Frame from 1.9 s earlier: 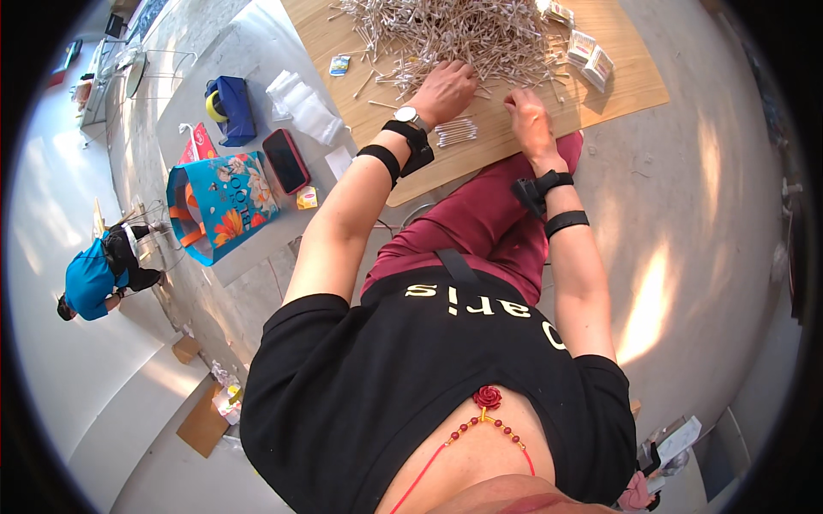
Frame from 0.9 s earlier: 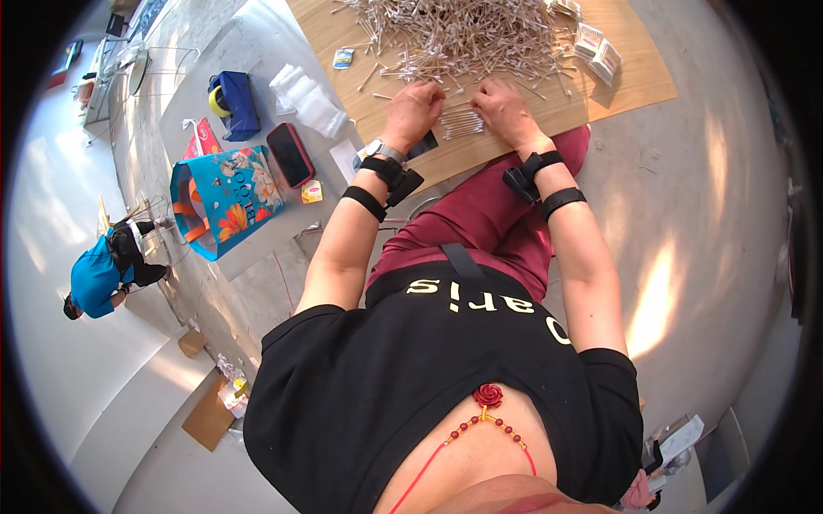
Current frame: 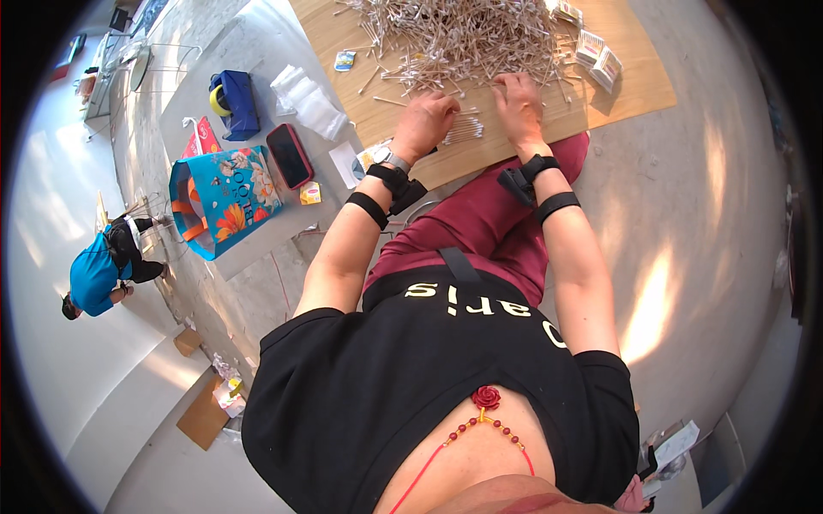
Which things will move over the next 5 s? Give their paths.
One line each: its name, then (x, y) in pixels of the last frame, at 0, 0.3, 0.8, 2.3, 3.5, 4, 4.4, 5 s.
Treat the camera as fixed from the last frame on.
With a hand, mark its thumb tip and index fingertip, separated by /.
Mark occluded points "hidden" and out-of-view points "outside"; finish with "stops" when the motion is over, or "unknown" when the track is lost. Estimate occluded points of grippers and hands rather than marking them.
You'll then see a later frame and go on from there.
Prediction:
left hand: (452, 114)/(453, 111) (443, 110)/(447, 105) (440, 107)/(443, 103) (434, 109)/(430, 106) (463, 147)/(420, 108) (461, 145)/(431, 106) stops
right hand: (493, 89)/(498, 80) (486, 81)/(494, 74) (513, 90)/(518, 87) (484, 113)/(481, 108) (465, 139)/(489, 104) unknown

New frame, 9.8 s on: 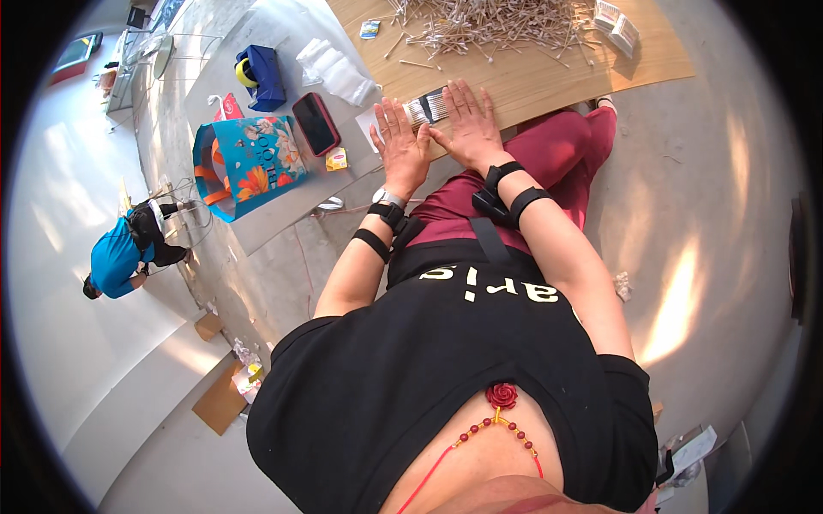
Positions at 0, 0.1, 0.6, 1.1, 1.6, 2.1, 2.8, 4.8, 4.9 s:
bunch of aligned cotton swabs: (435, 107) (435, 105) (430, 108) (423, 111) (420, 111) (418, 111) (420, 112) (408, 108) (407, 110)
left hand: (427, 127)/(395, 102) (431, 126)/(399, 101) (432, 127)/(404, 102) (432, 129)/(402, 102) (427, 126)/(402, 101) (422, 122)/(406, 101) (420, 123)/(405, 101) (411, 111)/(392, 114) (412, 110)/(392, 115)
right hand: (432, 129)/(449, 86) (433, 130)/(448, 88) (435, 131)/(448, 89) (429, 135)/(429, 96) (428, 132)/(425, 94) (423, 139)/(417, 98) (429, 133)/(435, 88) (406, 139)/(416, 95) (406, 140)/(415, 96)

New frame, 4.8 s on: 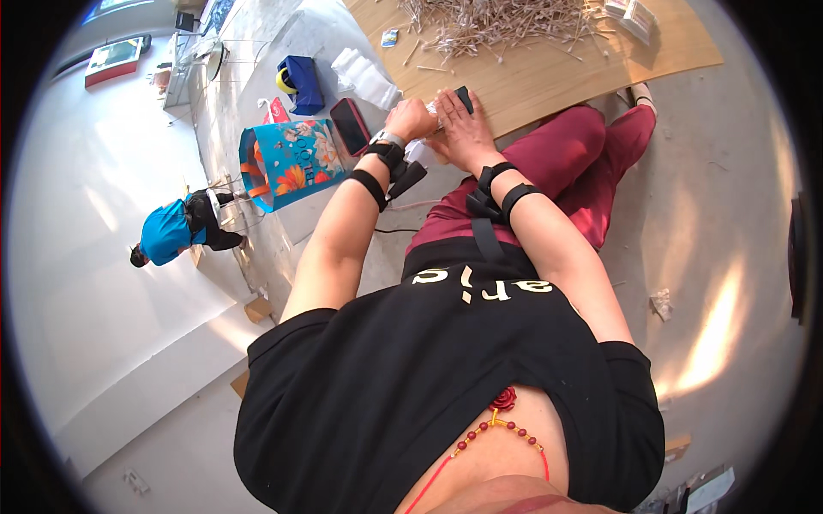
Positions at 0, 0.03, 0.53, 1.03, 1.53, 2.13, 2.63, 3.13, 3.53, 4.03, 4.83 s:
small clear bag with yellow label: (428, 113) (427, 114) (426, 121) (425, 127) (423, 129) (424, 130) (424, 130) (425, 130) (426, 129) (422, 130) (427, 135)

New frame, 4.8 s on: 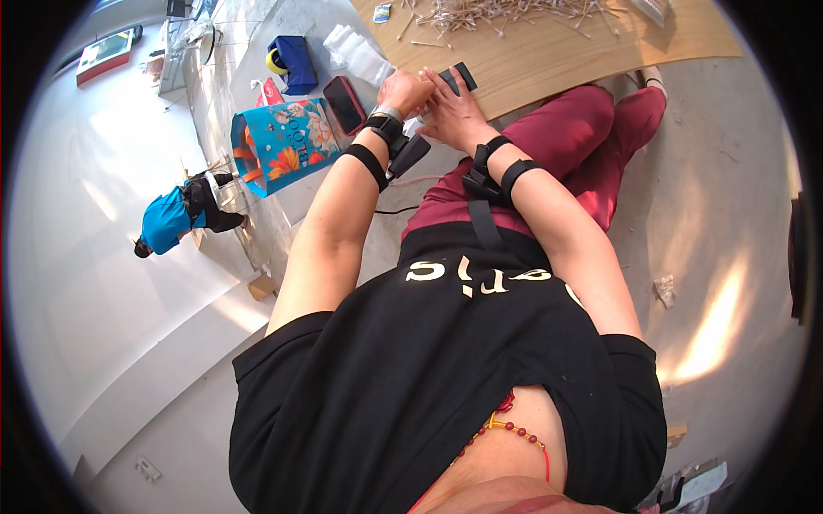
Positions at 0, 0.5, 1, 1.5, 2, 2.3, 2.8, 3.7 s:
right hand: (420, 127)/(422, 87) (425, 127)/(424, 88) (441, 106)/(432, 88) (436, 102)/(422, 78) (435, 106)/(414, 85) (436, 105)/(410, 85) (429, 102)/(412, 73) (422, 139)/(425, 91)

